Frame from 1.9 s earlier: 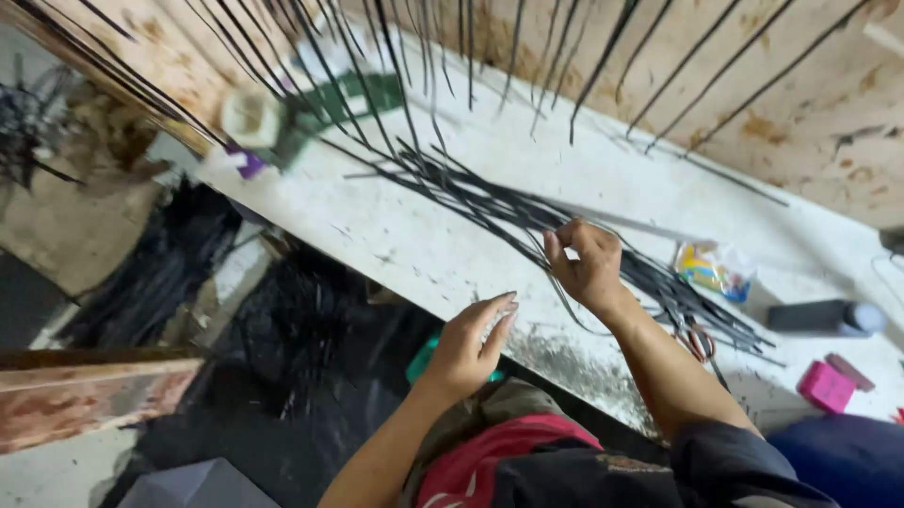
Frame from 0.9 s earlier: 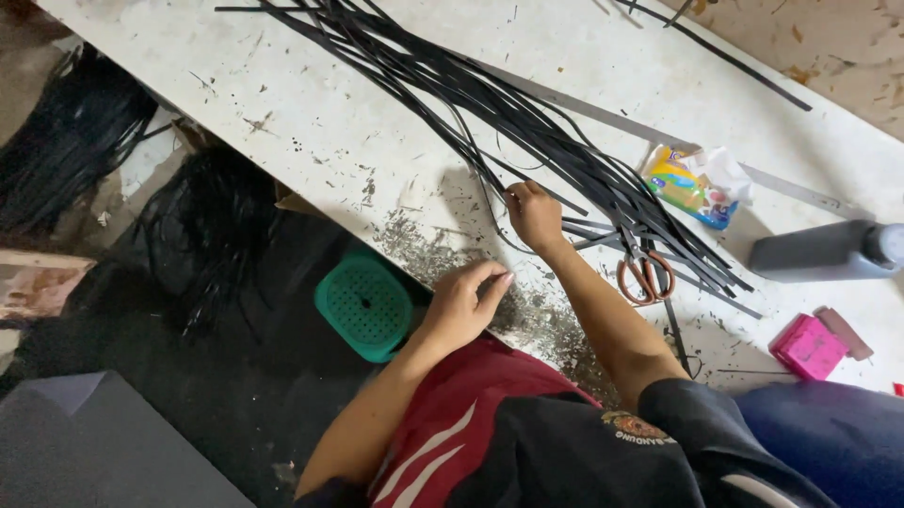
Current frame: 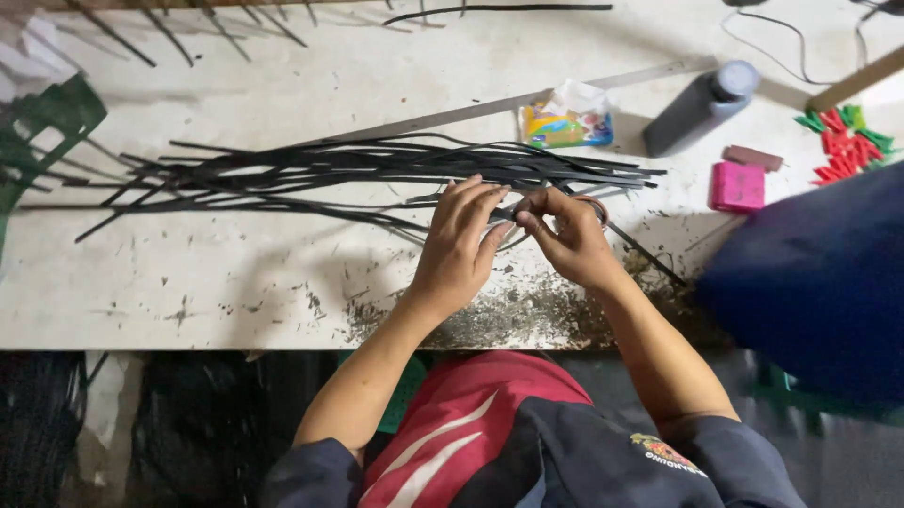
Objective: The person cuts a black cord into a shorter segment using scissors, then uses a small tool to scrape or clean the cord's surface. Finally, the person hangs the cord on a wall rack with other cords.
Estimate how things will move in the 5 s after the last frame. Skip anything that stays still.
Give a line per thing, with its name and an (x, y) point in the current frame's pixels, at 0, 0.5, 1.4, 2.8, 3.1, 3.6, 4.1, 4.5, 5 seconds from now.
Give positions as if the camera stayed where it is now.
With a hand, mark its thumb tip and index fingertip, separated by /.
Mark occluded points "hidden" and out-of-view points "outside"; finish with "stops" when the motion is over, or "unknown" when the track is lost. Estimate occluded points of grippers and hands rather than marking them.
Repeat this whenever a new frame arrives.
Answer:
flat black cord: (504, 214) (606, 245) (688, 252) (565, 164) (564, 158) (557, 156) (551, 150) (558, 145) (555, 140)
orange-handled scissors: (589, 209) (589, 209) (589, 209) (589, 209) (589, 209) (569, 209) (660, 207) (724, 193) (724, 189)
left hand: (509, 222)/(506, 191) (590, 243)/(598, 237) (680, 244)/(689, 244) (568, 219)/(562, 165) (568, 212)/(557, 154) (569, 205)/(551, 147) (562, 202)/(545, 143) (571, 209)/(560, 148) (573, 206)/(562, 145)
right hand: (517, 215)/(518, 213) (629, 268)/(641, 255) (716, 275)/(713, 266) (561, 228)/(571, 198) (564, 225)/(569, 205) (566, 233)/(568, 204) (592, 253)/(600, 214) (588, 269)/(602, 224) (594, 265)/(600, 218)

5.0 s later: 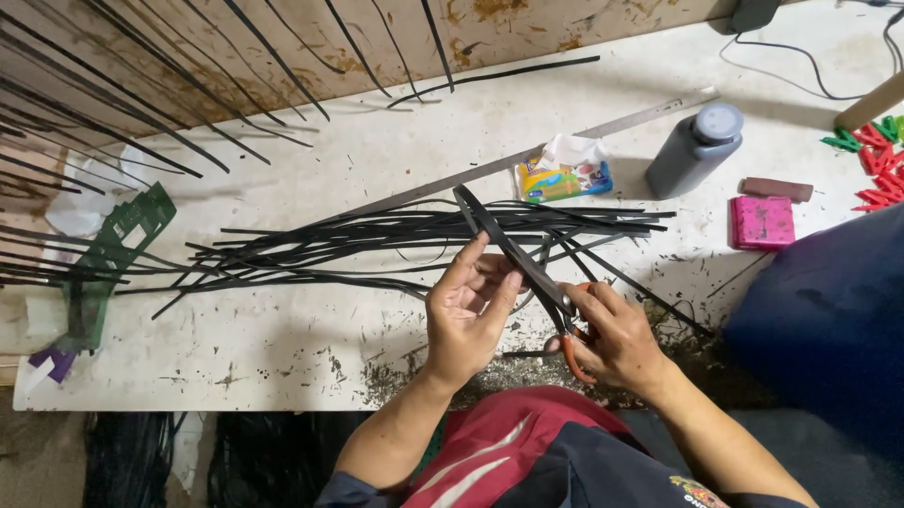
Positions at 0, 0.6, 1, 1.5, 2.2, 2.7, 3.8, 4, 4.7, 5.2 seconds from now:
flat black cord: (489, 226) (483, 235) (484, 237) (487, 249) (474, 237) (475, 236) (470, 240) (468, 240) (481, 245) (471, 254)
orange-handled scissors: (564, 303) (575, 304) (580, 300) (564, 277) (562, 310) (563, 310) (562, 309) (561, 309) (553, 276) (566, 319)
left hand: (511, 286)/(489, 233) (504, 283)/(476, 232) (501, 278)/(473, 227) (502, 291)/(474, 235) (495, 290)/(464, 236) (497, 291)/(465, 236) (494, 294)/(461, 241) (496, 292)/(462, 239) (504, 294)/(487, 250) (493, 304)/(475, 265)
right hand: (558, 334)/(560, 286) (559, 339)/(572, 293) (561, 335)/(569, 293) (545, 309)/(555, 268) (548, 341)/(556, 295) (550, 346)/(552, 296) (548, 343)/(554, 298) (552, 342)/(557, 300) (532, 312)/(536, 275) (544, 349)/(558, 312)

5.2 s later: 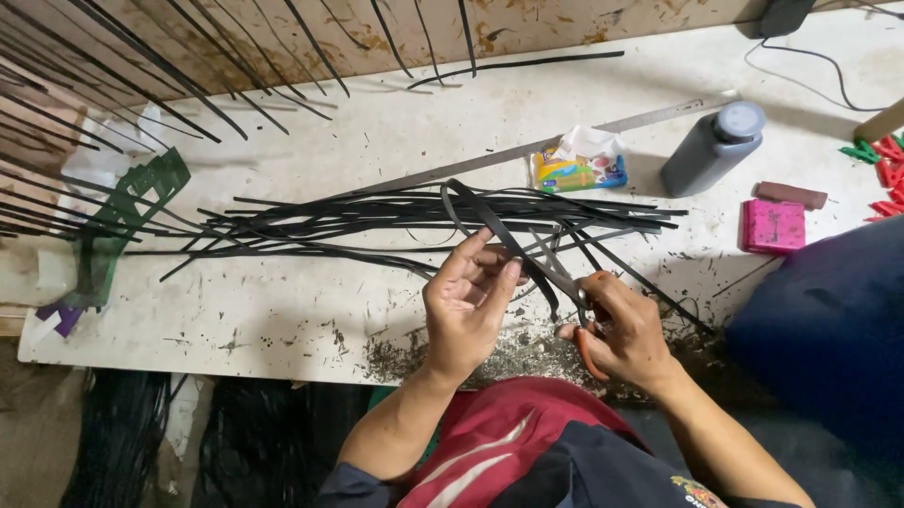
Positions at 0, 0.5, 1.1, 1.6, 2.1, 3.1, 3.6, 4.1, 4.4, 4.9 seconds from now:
flat black cord: (493, 223) (497, 227) (499, 233) (504, 248) (508, 246) (515, 241) stops
orange-handled scissors: (579, 298) (574, 307) (583, 268) (575, 262) (605, 243) (594, 284) (599, 302) stops
left hand: (510, 274)/(496, 234) (515, 280)/(499, 238) (514, 274)/(495, 234) (520, 277)/(519, 253) (525, 268)/(523, 234) (531, 271)/(518, 223) (522, 270)/(507, 218) stops
right hand: (555, 327)/(571, 291) (549, 336)/(566, 293) (557, 306)/(568, 268) (555, 307)/(560, 274) (579, 263)/(589, 242) (571, 312)/(580, 274) (578, 335)/(593, 287) (570, 331)/(587, 287) stops

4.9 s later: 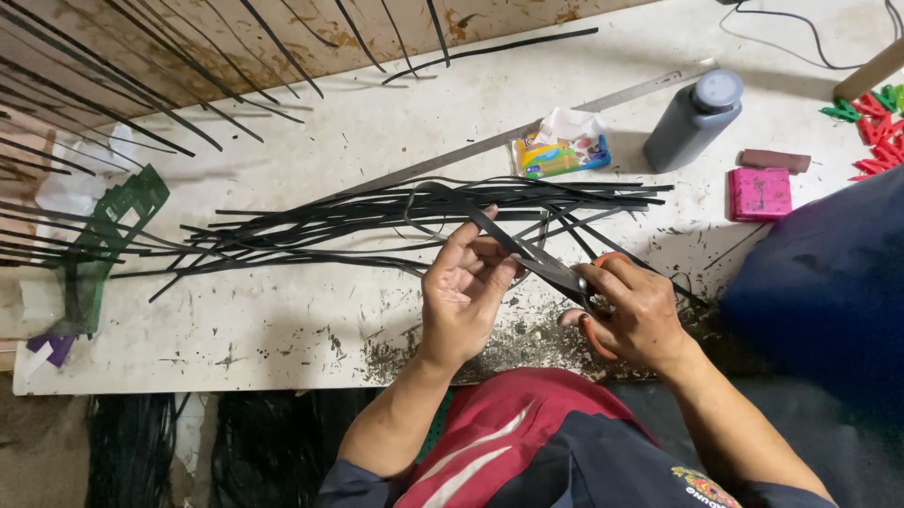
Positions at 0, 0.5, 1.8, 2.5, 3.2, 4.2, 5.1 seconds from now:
orange-handled scissors: (579, 286) (577, 285) (592, 262) (579, 253) (599, 267) (593, 283) (595, 297)
left hand: (508, 266)/(490, 213) (509, 265)/(492, 213) (511, 258)/(490, 205) (504, 253)/(475, 195) (507, 258)/(469, 197) (509, 270)/(463, 203) (511, 278)/(470, 212)
right hand: (555, 317)/(569, 268) (552, 314)/(564, 268) (570, 292)/(583, 258) (566, 292)/(563, 258) (579, 301)/(594, 255) (572, 309)/(568, 275) (577, 325)/(587, 282)

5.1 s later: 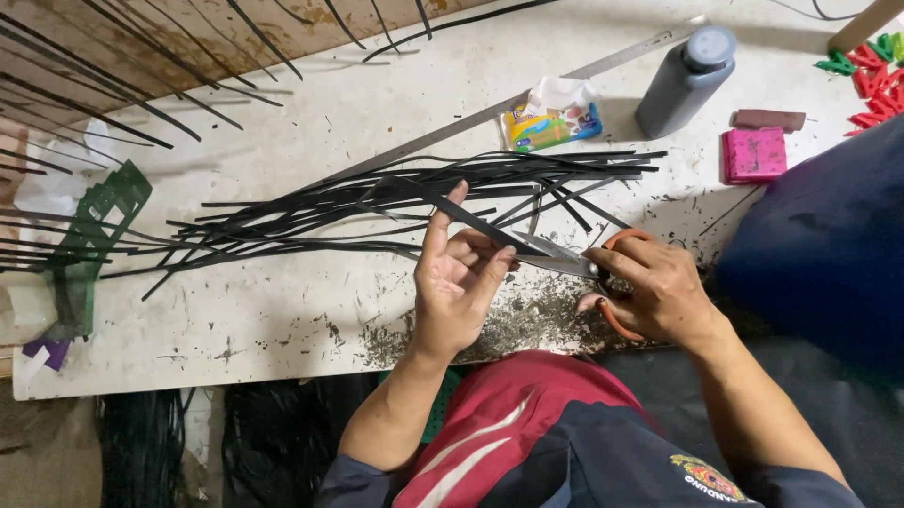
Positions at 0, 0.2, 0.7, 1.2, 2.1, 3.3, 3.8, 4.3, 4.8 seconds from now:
orange-handled scissors: (590, 270) (590, 270) (588, 269) (581, 266) (578, 267) (611, 237) (621, 248) (613, 266) (599, 269)
left hand: (504, 255)/(458, 189) (503, 257)/(459, 190) (502, 256)/(456, 189) (507, 259)/(460, 191) (508, 262)/(463, 193) (479, 233)/(430, 180) (523, 251)/(463, 181) (532, 260)/(475, 185) (524, 263)/(469, 182)
right hand: (573, 299)/(582, 255) (573, 294)/(577, 254) (582, 287)/(577, 257) (561, 296)/(571, 253) (563, 296)/(568, 252) (592, 251)/(606, 222) (600, 279)/(600, 241) (598, 292)/(606, 249) (590, 291)/(593, 256)

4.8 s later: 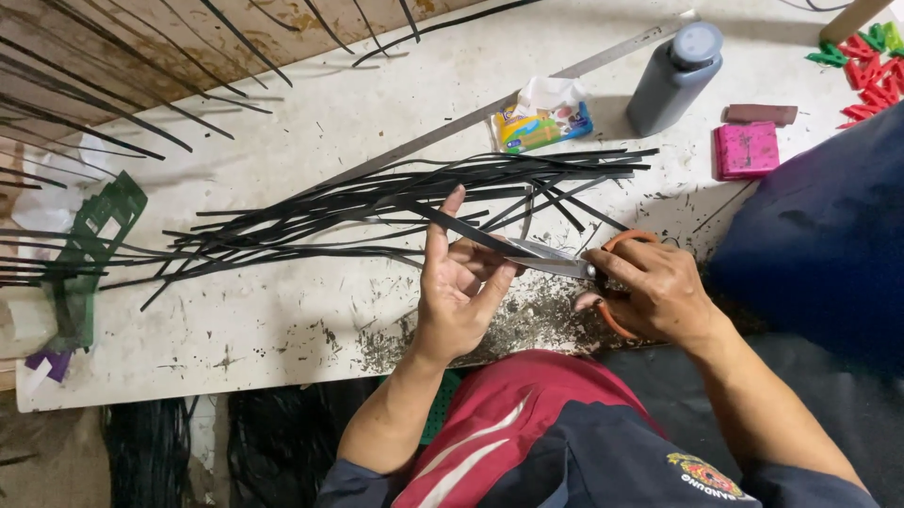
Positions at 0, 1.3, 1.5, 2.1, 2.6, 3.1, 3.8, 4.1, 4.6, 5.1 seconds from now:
flat black cord: (466, 230) (457, 227) (457, 225) (457, 216) (455, 212) (454, 208) (464, 209) (474, 208) (542, 213) (802, 234)
orange-handled scissors: (588, 271) (575, 269) (575, 265) (574, 259) (574, 252) (595, 205) (586, 228) (593, 247) (628, 269) (628, 269)
left hand: (509, 268)/(451, 189) (507, 268)/(450, 191) (505, 267)/(452, 190) (504, 257)/(450, 184) (501, 249)/(447, 179) (490, 239)/(440, 177) (486, 226)/(434, 168) (499, 228)/(448, 171) (556, 238)/(514, 167) (742, 261)/(764, 229)
right hand: (579, 293)/(581, 258) (559, 288)/(563, 255) (559, 286)/(566, 254) (559, 282)/(566, 248) (556, 278)/(563, 242) (580, 223)/(580, 214) (589, 242)/(589, 220) (597, 264)/(598, 243) (697, 244)/(664, 228) outside

